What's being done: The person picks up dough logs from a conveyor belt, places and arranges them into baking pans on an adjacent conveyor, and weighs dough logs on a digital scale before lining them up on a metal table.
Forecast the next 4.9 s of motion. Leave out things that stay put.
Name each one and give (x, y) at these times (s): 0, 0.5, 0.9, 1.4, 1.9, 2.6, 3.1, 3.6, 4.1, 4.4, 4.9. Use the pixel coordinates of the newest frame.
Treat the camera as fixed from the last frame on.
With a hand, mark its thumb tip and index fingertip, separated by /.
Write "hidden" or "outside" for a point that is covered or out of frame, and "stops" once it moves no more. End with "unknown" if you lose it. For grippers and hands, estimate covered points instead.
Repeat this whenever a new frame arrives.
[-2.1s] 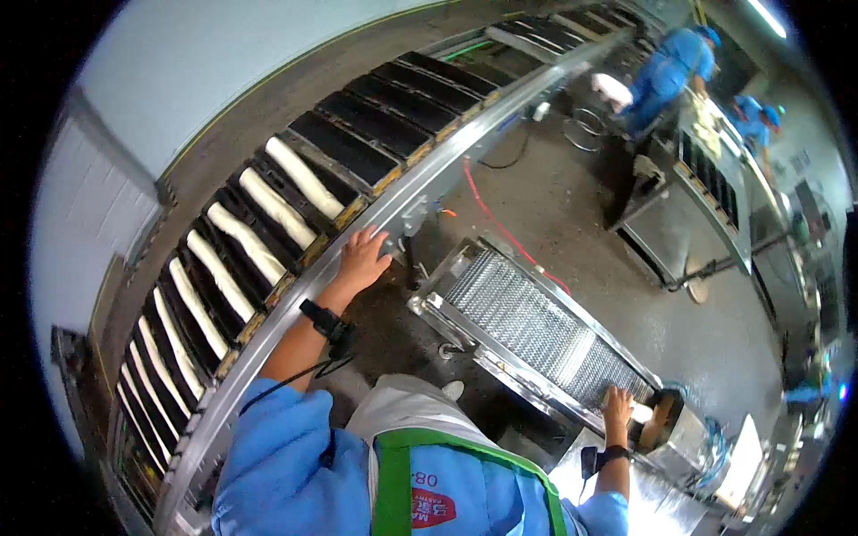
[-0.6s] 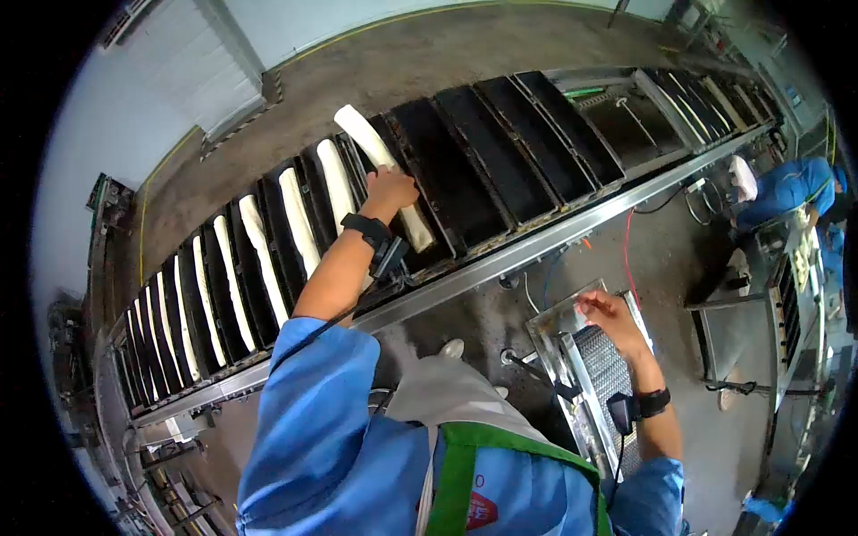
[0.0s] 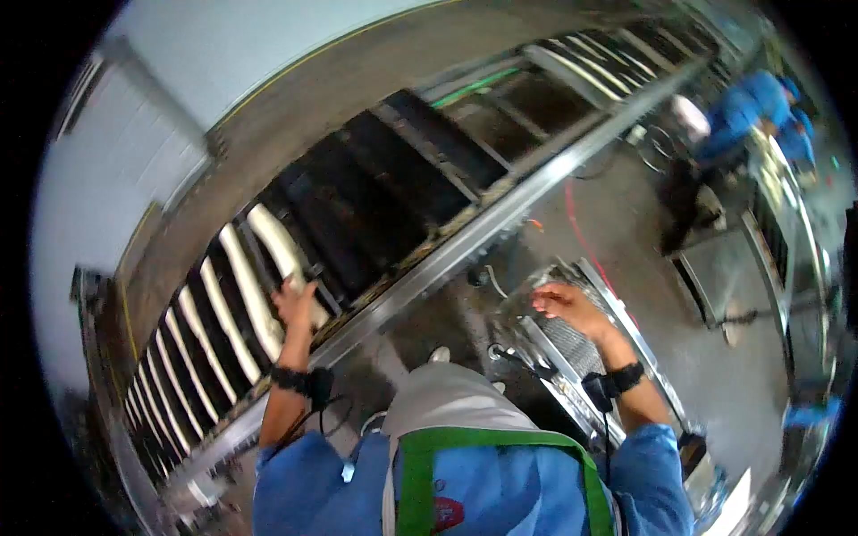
white dough log: (284, 261) (322, 224) (358, 192) (335, 189) stops
white dough log: hidden (657, 436) (647, 447) (623, 353) (384, 173) stops
white dough log: hidden hidden hidden hidden hidden (657, 437) (664, 436) (476, 127) (416, 146) stops
black five-slot baking pan: (375, 194) (436, 174) (446, 165) (389, 187) (401, 161) (471, 128) (429, 144) (412, 151) (421, 142) (424, 142) (417, 151)
left hand: (315, 284)/(291, 275) (349, 240)/(331, 227) (388, 219)/(374, 200) (393, 238)/(385, 223) (413, 216)/(405, 199) (440, 160)/(434, 142) (428, 205)/(422, 184) (422, 230)/(414, 209) (413, 222)/(406, 200) (404, 220)/(398, 199) (395, 228)/(389, 206)
right hand: (544, 304)/(537, 296) (599, 369)/(610, 348) (617, 428)/(627, 415) (712, 361)/(735, 337) (509, 254)/(523, 228) (629, 426)/(642, 413) (696, 426)/(709, 417) (566, 153)/(565, 145) (607, 364)/(615, 350) (619, 465)/(631, 451) (618, 437)/(634, 424)

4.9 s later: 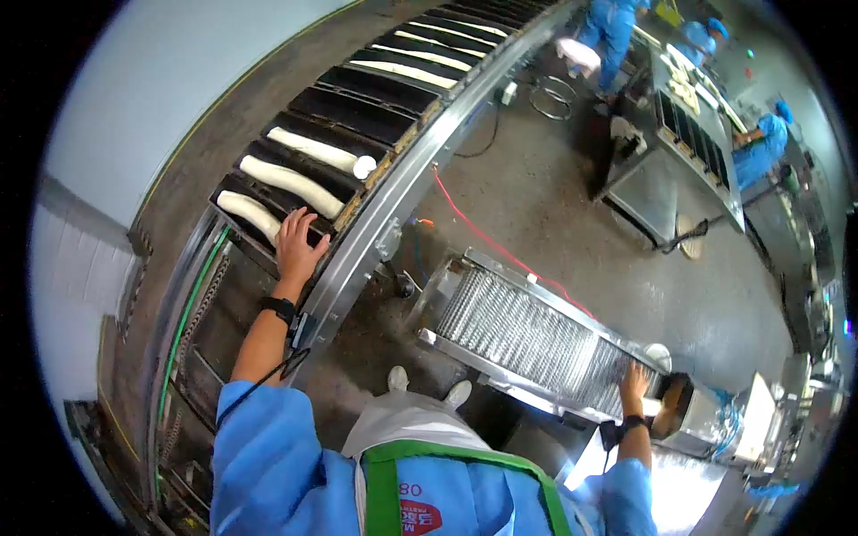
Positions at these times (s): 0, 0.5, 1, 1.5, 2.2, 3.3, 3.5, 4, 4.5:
white dough log: (322, 150) (322, 150) (322, 150) (220, 238) (229, 301) (190, 430) (185, 448) (181, 482) (181, 482)
white dough log: (649, 406) (666, 360) (625, 381) (162, 215) (186, 450) stops
white dough log: hidden hidden hidden hidden (668, 366) (280, 402) (194, 397) (188, 416) (188, 416)
black five-slot baking pan: (324, 147) (389, 159) (210, 206) (184, 463) stops
left hand: (324, 236)/(313, 216) (313, 241)/(302, 224) (237, 286)/(232, 269) (271, 262)/(259, 243) (249, 320)/(246, 305) (260, 415)/(260, 408) (262, 431)/(260, 422) (275, 378)/(274, 365) (377, 306)/(378, 295)
right hand: (622, 379)/(633, 360) (629, 346)/(636, 332) (623, 341)/(626, 321) (311, 151)/(312, 128) (598, 348)/(603, 332) (434, 372)/(452, 333) (275, 389)/(278, 359) (447, 374)/(451, 365) (590, 373)/(604, 357)

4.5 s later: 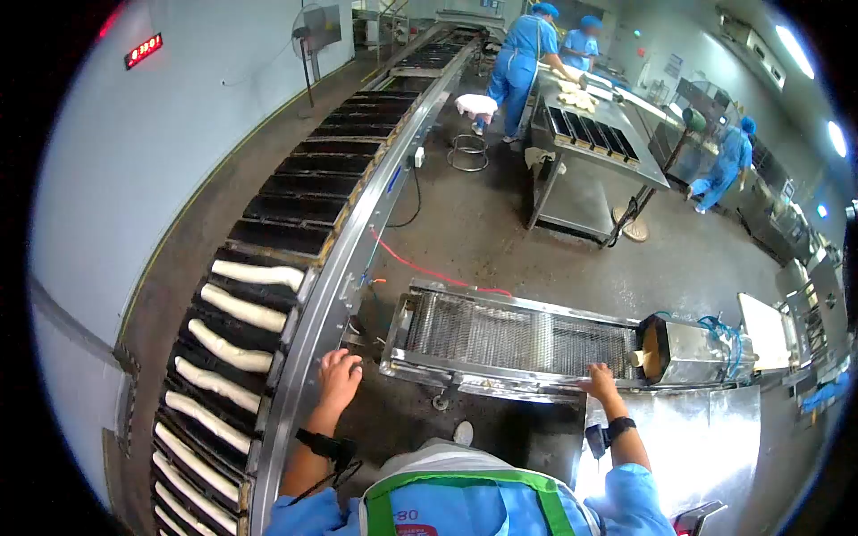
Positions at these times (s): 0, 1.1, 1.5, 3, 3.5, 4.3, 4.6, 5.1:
white dough log: (638, 358) (625, 361) (575, 253) (231, 252) (232, 314) (245, 315) (241, 313) (237, 318)
white dough log: hidden hidden hidden (629, 351) (646, 375) (261, 276) stops
black five-slot baking pan: hidden hidden (328, 174) (294, 196) (282, 250) stops
left hand: (357, 372)/(356, 362) (343, 381)/(341, 373) (354, 386)/(352, 376) (268, 267)/(264, 264) (288, 328)/(281, 332) (296, 326)/(283, 321) (278, 320)/(270, 315) (279, 313)/(277, 314)
right hand: (578, 386)/(587, 367) (613, 356)/(619, 340) (634, 171)/(629, 168) (597, 371)/(599, 356) (633, 357)/(635, 344) (362, 298)/(363, 272) (535, 331)/(532, 323) (641, 409)/(641, 398)

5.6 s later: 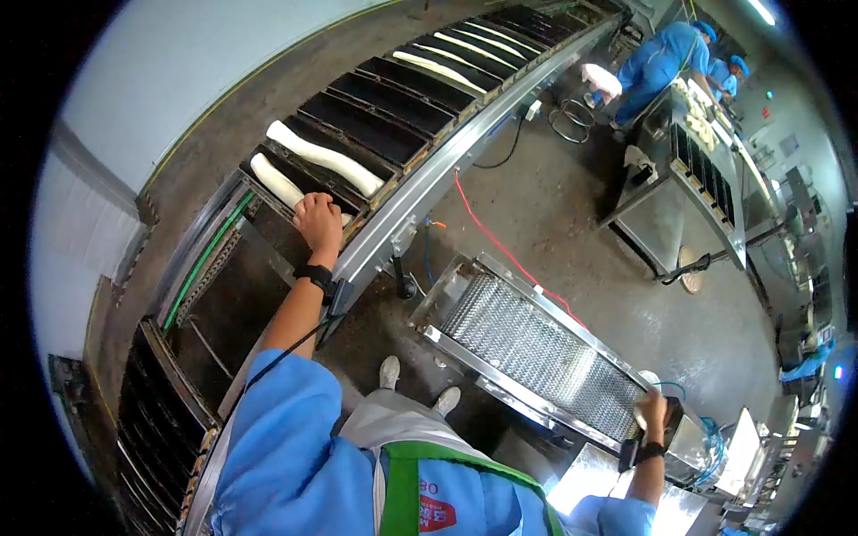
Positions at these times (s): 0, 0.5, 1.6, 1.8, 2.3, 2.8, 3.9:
white dough log: (641, 413) (588, 209) (158, 487) stops
white dough log: hidden hidden hidden hidden (636, 424) (439, 294) (159, 446)
black five-slot baking pan: (359, 131) (329, 153) (391, 143) (391, 137) (298, 204) (230, 249) (161, 472)
left hand: (331, 205)/(328, 202) (329, 236)/(327, 232) (294, 212)/(288, 211) (292, 211)/(284, 208) (255, 289)/(254, 285) (246, 314)/(239, 301) (204, 283)/(200, 273)
right hand: (645, 398)/(649, 395) (720, 225)/(715, 203) (645, 393)/(652, 381) (652, 392)/(657, 381) (638, 410)/(646, 402) (692, 255)/(689, 224) (623, 375)/(634, 356)

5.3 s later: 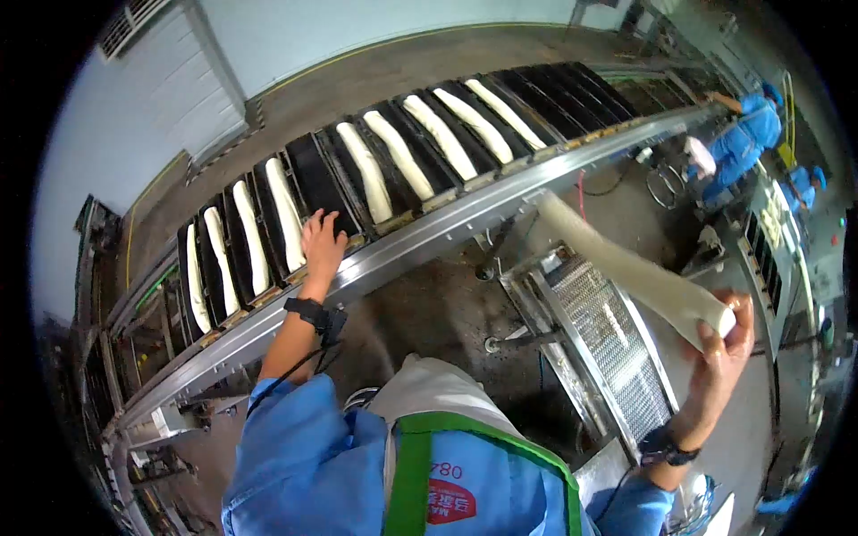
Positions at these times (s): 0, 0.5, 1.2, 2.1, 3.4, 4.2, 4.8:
white dough log: (637, 275) (293, 188) (293, 188) (293, 188) hidden hidden hidden
white dough log: hidden hidden hidden (672, 426) (481, 109) (455, 100) (458, 105)
black five-slot baking pan: (570, 100) (570, 100) (570, 100) (528, 103) (560, 93) (542, 85) (536, 87)
left hand: (339, 235)/(333, 213) (306, 261)/(298, 243) (450, 184)/(454, 163) (439, 187)/(432, 174) (497, 155)/(507, 134) (482, 134)/(473, 139) (491, 143)/(484, 144)
right hand: (702, 325)/(718, 306) (418, 332)/(390, 300) (621, 372)/(633, 365) (671, 416)/(678, 409) (622, 319)/(621, 318) (631, 412)/(641, 406) (663, 409)/(670, 407)

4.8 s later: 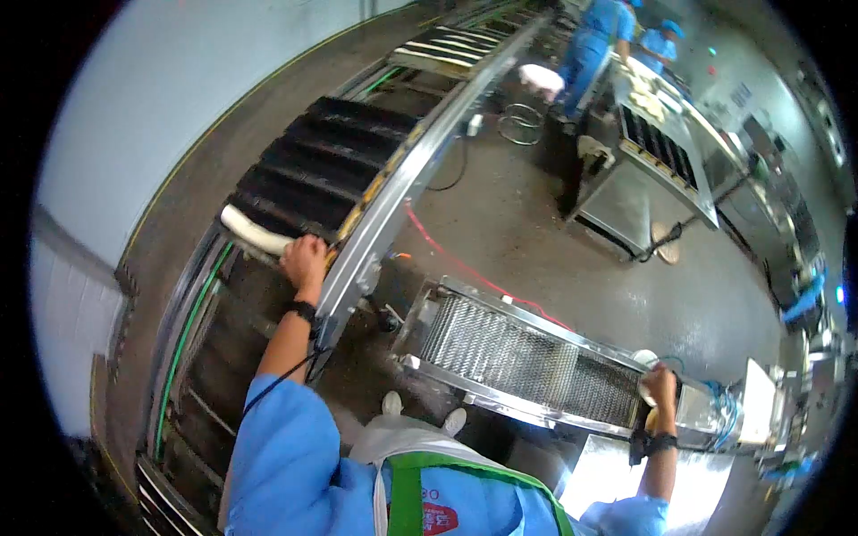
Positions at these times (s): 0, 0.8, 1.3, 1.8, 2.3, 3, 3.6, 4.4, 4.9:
white dough log: (646, 389) (306, 196) stops
white dough log: hidden hidden hidden hidden (630, 325) (349, 181) stops
black five-slot baking pan: (319, 167) (327, 172) (335, 160) (313, 172) (312, 194) (318, 191) (340, 154) (297, 207) (275, 263)
left hand: (319, 241)/(313, 245) (342, 244)/(337, 246) (325, 225)/(319, 229) (309, 238)/(303, 244) (309, 274)/(304, 277) (314, 270)/(306, 269) (303, 228)/(295, 223) (261, 300)/(252, 290) (250, 300)/(242, 287)
right hand: (645, 377)/(652, 370) (434, 239)/(429, 223) (606, 392)/(620, 380) (632, 416)/(633, 406) (691, 309)/(701, 287) (440, 253)/(439, 234) (621, 370)/(626, 351) (646, 388)/(652, 378) (717, 288)/(719, 273)

